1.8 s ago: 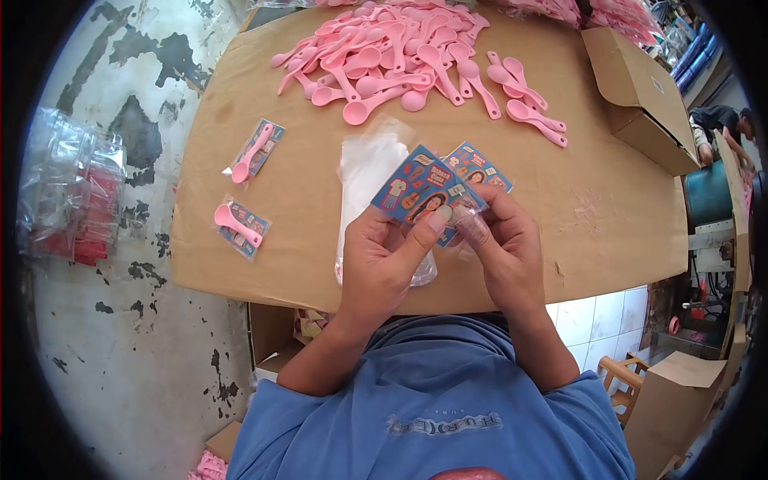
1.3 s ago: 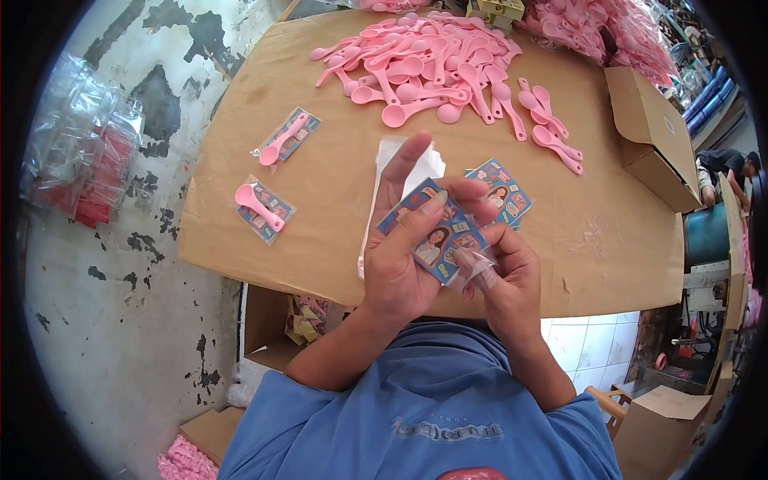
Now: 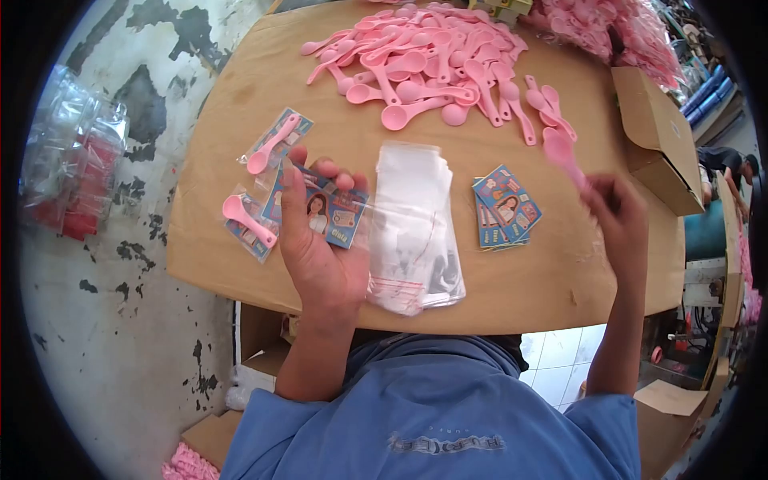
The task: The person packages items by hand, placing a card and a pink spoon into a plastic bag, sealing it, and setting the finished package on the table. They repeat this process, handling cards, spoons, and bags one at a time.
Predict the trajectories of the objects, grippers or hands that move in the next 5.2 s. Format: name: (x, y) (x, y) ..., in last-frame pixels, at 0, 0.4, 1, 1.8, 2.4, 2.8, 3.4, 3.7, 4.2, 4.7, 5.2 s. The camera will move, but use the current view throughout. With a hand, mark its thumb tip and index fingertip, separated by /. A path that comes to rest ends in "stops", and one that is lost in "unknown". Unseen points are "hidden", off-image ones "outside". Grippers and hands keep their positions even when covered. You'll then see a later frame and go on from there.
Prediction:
blue picture card: (317, 205) (363, 199) (425, 213) (435, 217) (473, 253) (473, 275) (469, 272) (474, 280) (463, 259) (467, 251) (474, 266)
clear plastic bag: (336, 211) (389, 213) (438, 223) (452, 230) (479, 231) (481, 251) (474, 251) (482, 256) (467, 250) (468, 246) (474, 262)
pink plastic spoon: (568, 161) (449, 243) (424, 206) (443, 213) (486, 221) (491, 244) (482, 240) (487, 252) (469, 227) (471, 222) (473, 229)
left hand: (283, 177)/(297, 151) (364, 171)/(385, 141) (423, 183)/(455, 161) (477, 185)/(499, 156) (519, 229)/(507, 177) (509, 249)/(503, 184) (514, 246)/(500, 187) (506, 261)/(498, 196) (499, 230)/(500, 201) (472, 225)/(477, 201) (462, 232)/(468, 230)
right hand: (587, 191)/(586, 188) (496, 275)/(488, 256) (487, 266)/(504, 249) (497, 260)/(487, 235) (518, 249)/(533, 198) (537, 203)/(549, 178) (618, 203)/(623, 181) (546, 205)/(557, 190) (627, 221)/(625, 216) (525, 229)/(515, 215) (537, 241)/(533, 242)

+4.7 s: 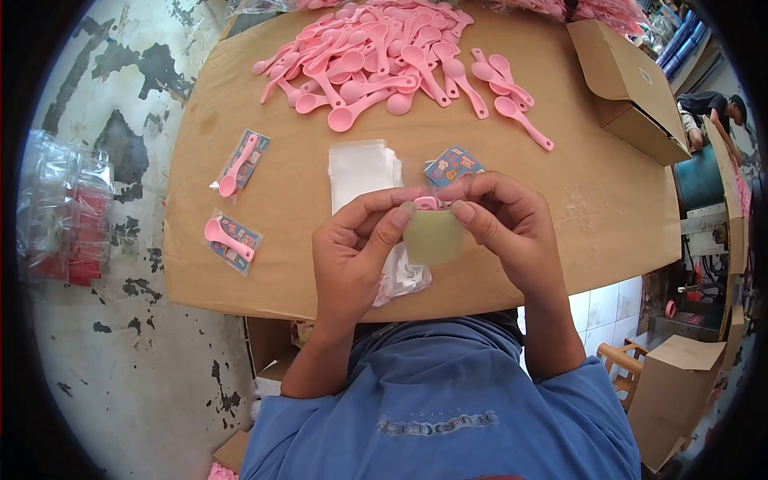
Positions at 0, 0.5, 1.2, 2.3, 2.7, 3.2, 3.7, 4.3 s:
blue picture card: (433, 235) (441, 249) (447, 241) (234, 165) stops
clear plastic bag: (433, 230) (442, 245) (448, 237) (233, 166) stops
pink plastic spoon: (427, 206) (431, 214) (445, 217) (231, 165) stops
clear plastic bag: hidden hidden hidden (337, 262) (322, 255) (341, 252) (360, 241) (360, 255)
clear plastic bag: hidden hidden hidden hidden (256, 226) (284, 202) (331, 190) (336, 166)
blue picture card: (456, 170) (456, 170) (456, 170) (456, 170) (456, 170) (456, 170) (463, 180) (370, 251)
left hand: (405, 212)/(412, 187) (399, 221)/(405, 217) (410, 264)/(407, 211) (299, 245)/(321, 260) (268, 225)/(287, 233) (309, 228)/(336, 218) (339, 197)/(342, 188) (350, 203)/(343, 189)
right hand: (461, 207)/(450, 195) (479, 217)/(474, 219) (465, 227)/(485, 182) (373, 252)/(363, 245) (366, 223)/(358, 213) (375, 280)/(370, 249) (475, 185)/(494, 175) (400, 255)/(404, 232)

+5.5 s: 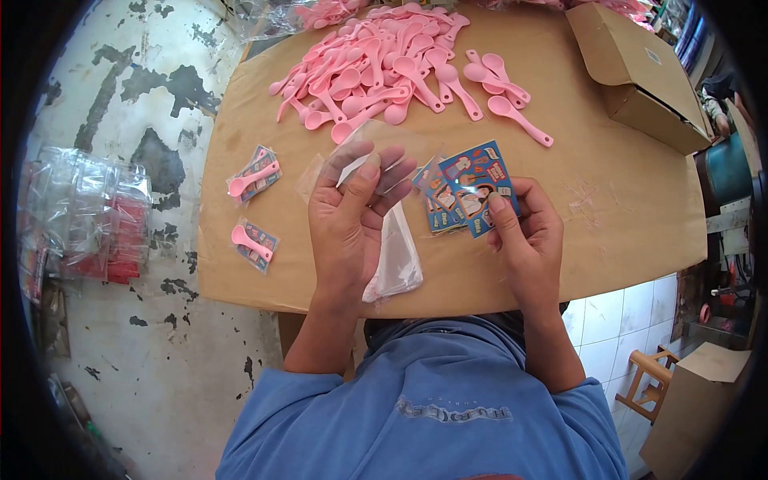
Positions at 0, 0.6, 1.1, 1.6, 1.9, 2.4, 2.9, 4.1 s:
clear plastic bag: (374, 166) (391, 164) (412, 177) (379, 165) (398, 172) (432, 188) (444, 199) (493, 200)
blue picture card: (479, 187) (450, 204) (463, 202) (483, 206) (469, 194) (460, 215) (444, 201) (490, 195)
left hand: (365, 166)/(368, 143) (398, 176)/(392, 148) (403, 174)/(398, 145) (382, 169)/(372, 140) (400, 173)/(379, 132) (436, 196)/(433, 167) (461, 214)/(463, 182) (270, 346)/(353, 249)
right hand: (495, 197)/(486, 190) (469, 212)/(461, 201) (483, 212)/(477, 206) (503, 211)/(494, 207) (488, 207)/(481, 201) (481, 221)/(474, 208) (487, 208)/(488, 195) (503, 205)/(507, 210)

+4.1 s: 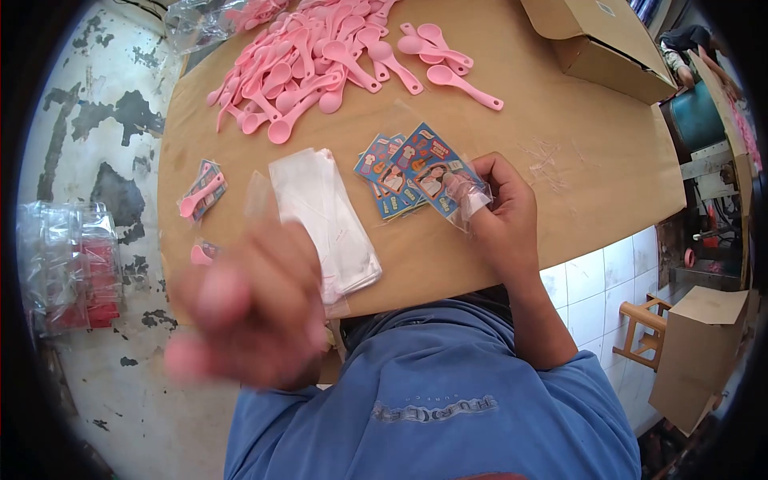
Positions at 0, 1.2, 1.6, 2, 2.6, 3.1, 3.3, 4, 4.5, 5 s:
clear plastic bag: (442, 175) (429, 179) (430, 181) stops
blue picture card: (438, 170) (425, 177) stops
left hand: (192, 385)/(209, 281) outside outside outside outside outside outside outside outside unknown

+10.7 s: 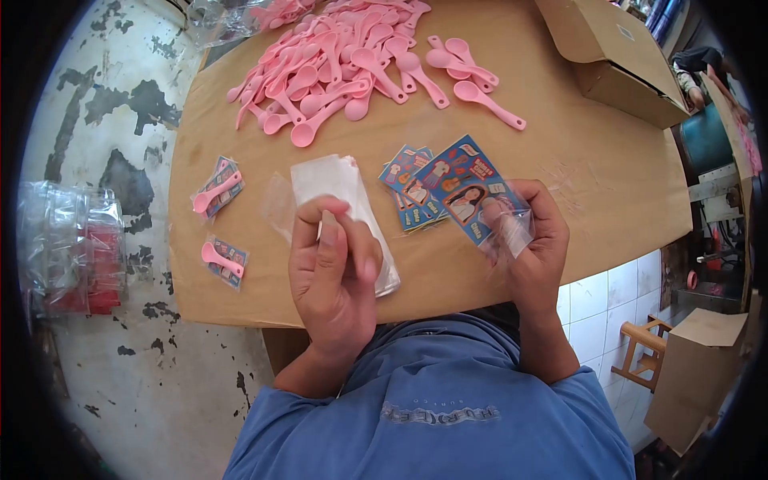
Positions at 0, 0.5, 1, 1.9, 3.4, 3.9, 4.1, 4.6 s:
clear plastic bag: (476, 194) (415, 258) (371, 247) (315, 242) (408, 248) (491, 269) (460, 215) (445, 236)
blue picture card: (473, 190) (405, 250) (348, 232) (305, 235) (388, 228) (456, 256) (453, 242) (442, 267)
pink plastic spoon: (487, 103) (487, 103) (487, 103) (486, 130) (379, 217) (461, 239) (458, 200) (443, 228)
left hand: (317, 226)/(350, 207) (382, 217)/(396, 158) (325, 198)/(356, 172) (228, 220)/(268, 165) (348, 178)/(387, 149) (395, 198)/(425, 166) (438, 225)/(437, 168) (448, 234)/(429, 171)
right hand: (491, 207)/(493, 197) (433, 265)/(429, 243) (442, 262)/(442, 248) (515, 143)/(523, 137) (461, 233)/(443, 215) (476, 254)/(472, 233) (471, 229)/(481, 174) (485, 195)/(499, 164)

